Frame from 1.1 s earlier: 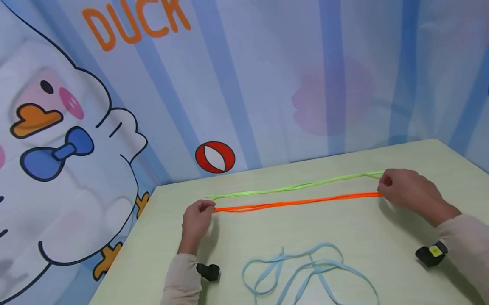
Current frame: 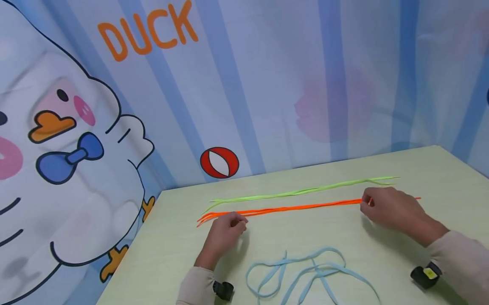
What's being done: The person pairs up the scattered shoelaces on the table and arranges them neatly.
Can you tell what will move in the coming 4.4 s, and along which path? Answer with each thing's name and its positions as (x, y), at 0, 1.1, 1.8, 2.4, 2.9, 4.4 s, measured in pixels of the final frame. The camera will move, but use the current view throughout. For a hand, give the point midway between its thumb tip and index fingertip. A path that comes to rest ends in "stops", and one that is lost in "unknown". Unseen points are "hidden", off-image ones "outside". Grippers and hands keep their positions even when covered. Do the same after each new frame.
light blue shoelace: (300, 259) (300, 259) (302, 258) (303, 245) (300, 238) (294, 218)
left hand: (245, 217) (279, 245) (280, 253) (278, 242) (277, 230) (259, 209)
right hand: (354, 204) (324, 229) (317, 239) (317, 242) (320, 246) (324, 208)

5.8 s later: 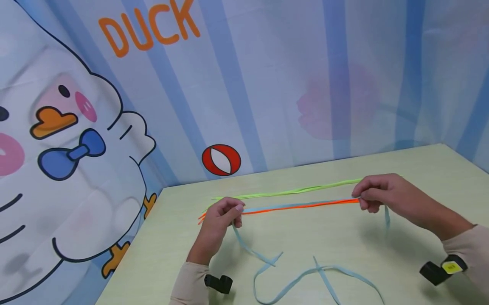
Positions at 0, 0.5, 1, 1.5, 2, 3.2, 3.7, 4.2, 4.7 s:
light blue shoelace: (300, 204) (299, 202) (297, 197) (298, 198) (304, 202) (313, 218) stops
left hand: (243, 202) (238, 200) (230, 197) (229, 198) (232, 202) (230, 213) (226, 216) (221, 219) (217, 220)
right hand: (347, 191) (351, 189) (355, 185) (358, 184) (365, 186) (386, 204) (390, 207) stops

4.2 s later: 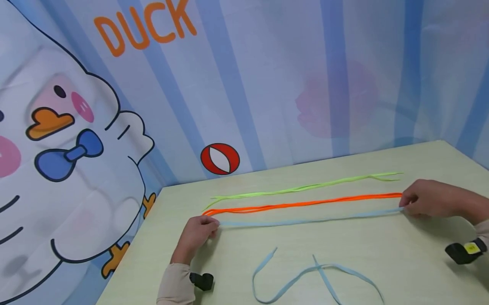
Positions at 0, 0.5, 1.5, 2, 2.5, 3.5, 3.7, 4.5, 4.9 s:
left hand: (220, 218) (216, 219) (218, 214) (230, 215) (245, 223) (265, 242) (265, 245) (265, 242) (259, 252)
right hand: (388, 206) (388, 206) (378, 200) (366, 200) (353, 207) (337, 220) (335, 224) (323, 241) (320, 246)

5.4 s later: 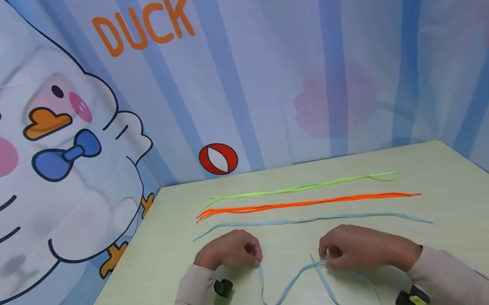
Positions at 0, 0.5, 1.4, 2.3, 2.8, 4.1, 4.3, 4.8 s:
light blue shoelace: (321, 263) (318, 264) (316, 239) (320, 215) (323, 206) (319, 197) (318, 195) (315, 190)
left hand: (256, 255) (255, 256) (255, 229) (253, 214) (250, 214) (232, 208) (231, 208) (225, 206)
right hand: (317, 254) (322, 257) (319, 232) (322, 212) (328, 203) (345, 184) (348, 182) (352, 177)

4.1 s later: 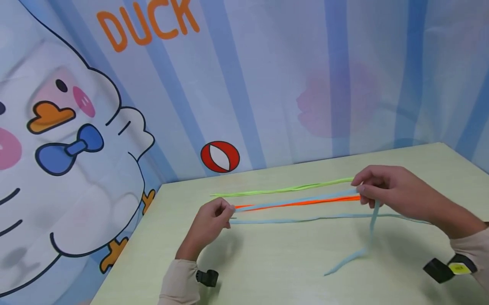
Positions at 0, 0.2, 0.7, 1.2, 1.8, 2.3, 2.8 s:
light blue shoelace: (321, 197) (319, 195) (317, 190) (315, 189) (314, 191) (314, 197) (314, 204)
left hand: (233, 206) (232, 206) (226, 205) (222, 205) (220, 211) (217, 212) (216, 214)
right hand: (347, 185) (350, 183) (354, 177) (360, 174) (365, 172) (370, 178) (378, 188)

